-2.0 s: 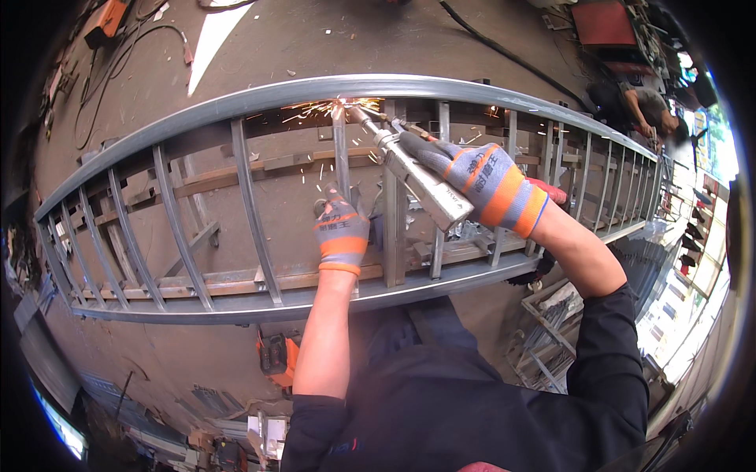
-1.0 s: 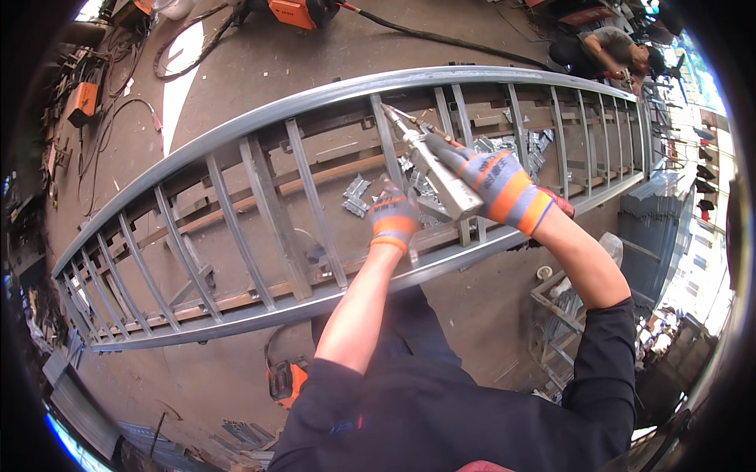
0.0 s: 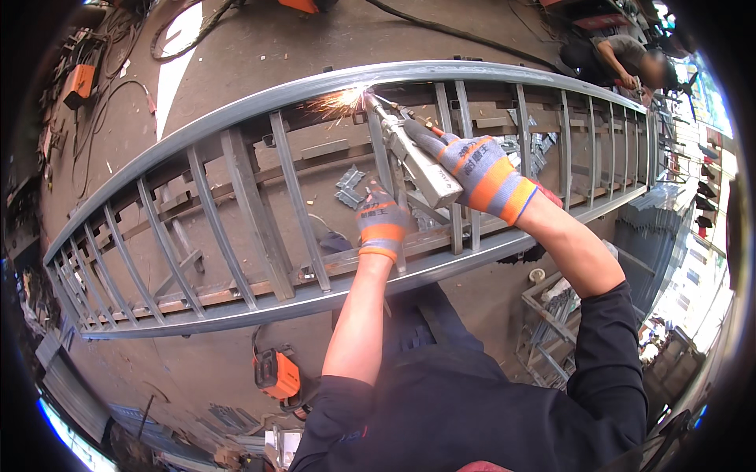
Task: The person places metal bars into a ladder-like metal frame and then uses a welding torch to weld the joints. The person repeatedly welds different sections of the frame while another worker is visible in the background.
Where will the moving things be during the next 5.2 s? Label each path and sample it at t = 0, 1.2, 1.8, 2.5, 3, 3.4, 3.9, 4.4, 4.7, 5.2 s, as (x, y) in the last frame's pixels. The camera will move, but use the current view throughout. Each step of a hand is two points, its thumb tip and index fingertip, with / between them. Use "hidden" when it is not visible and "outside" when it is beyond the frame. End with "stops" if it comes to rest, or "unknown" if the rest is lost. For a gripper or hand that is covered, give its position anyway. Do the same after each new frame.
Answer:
silver handheld welding torch: (419, 162) (429, 157) (590, 215) (675, 159) (620, 157) (548, 267) (460, 350) (368, 416) (371, 400) (378, 401)
orange wire feeder with copper spool: (279, 376) (279, 376) (279, 376) (279, 376) (279, 376) (279, 376) (279, 376) (279, 376) (287, 380) (305, 376)
left hand: (401, 192)/(365, 182) (401, 192)/(363, 179) (397, 190)/(362, 174) (386, 185)/(347, 173) (505, 266)/(495, 236) (512, 291)/(508, 255) (352, 373)/(351, 374) (305, 404)/(306, 398) (289, 397)/(291, 392) (306, 395)/(310, 389)
right hand: (441, 181)/(419, 136) (449, 184)/(422, 121) (564, 238)/(571, 200) (661, 175)/(669, 155) (602, 188)/(601, 161) unknown

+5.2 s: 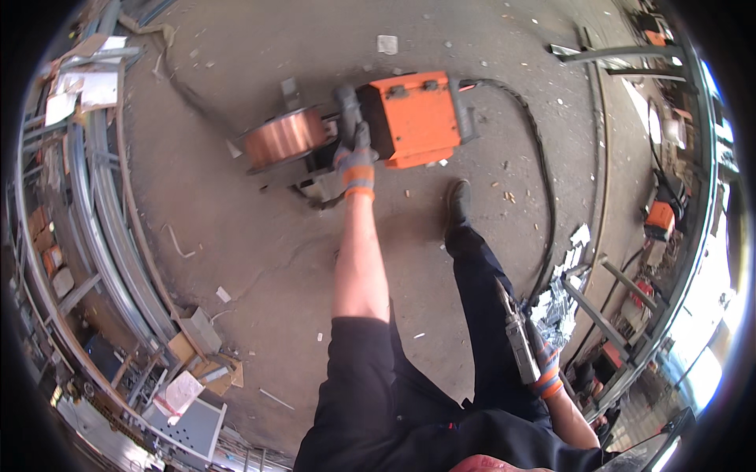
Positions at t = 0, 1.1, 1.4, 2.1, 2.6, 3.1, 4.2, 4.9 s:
silver handheld welding torch: (520, 343) (511, 320) (504, 312) (661, 424) (657, 441) (654, 452) (659, 420) (671, 392)
orange wire feeder with copper spool: (372, 127) (383, 172) (383, 170) (395, 158) stops
left hand: (363, 126)/(364, 138) (377, 187)/(369, 188) (372, 218)/(357, 210) (600, 388)/(612, 355) unknown
right hand: (521, 355)/(528, 324) (513, 327)/(514, 303) (505, 324)/(510, 300) (657, 429)/(664, 409) unknown

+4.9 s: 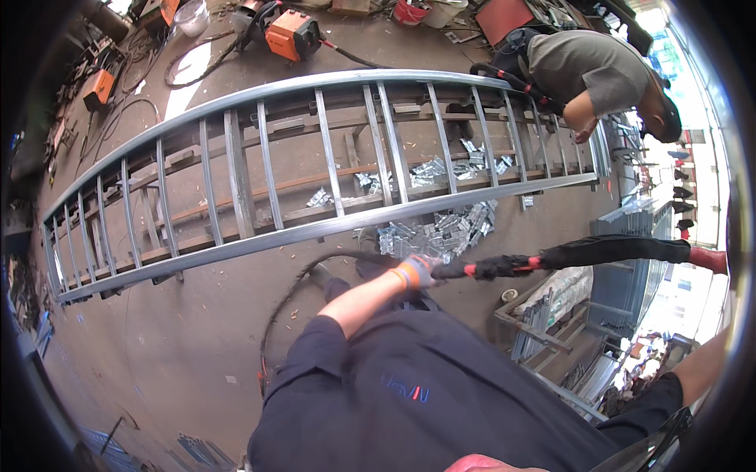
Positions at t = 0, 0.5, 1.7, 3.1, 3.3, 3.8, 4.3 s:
silver handheld welding torch: (526, 132) (481, 98) (428, 129) (427, 125) (428, 125) (430, 122) (436, 116)
left hand: (442, 284)/(439, 267) (500, 245)/(490, 229) (399, 155)/(384, 146) (396, 151)/(381, 140) (397, 153)/(383, 141) (395, 165)/(382, 151) (394, 153)/(379, 141)
right hand: (665, 221)/(673, 183) (504, 107)/(484, 85) (450, 133)/(424, 112) (444, 130)/(431, 115) (447, 133)/(434, 116) (448, 131)/(427, 104) (452, 128)/(430, 99)

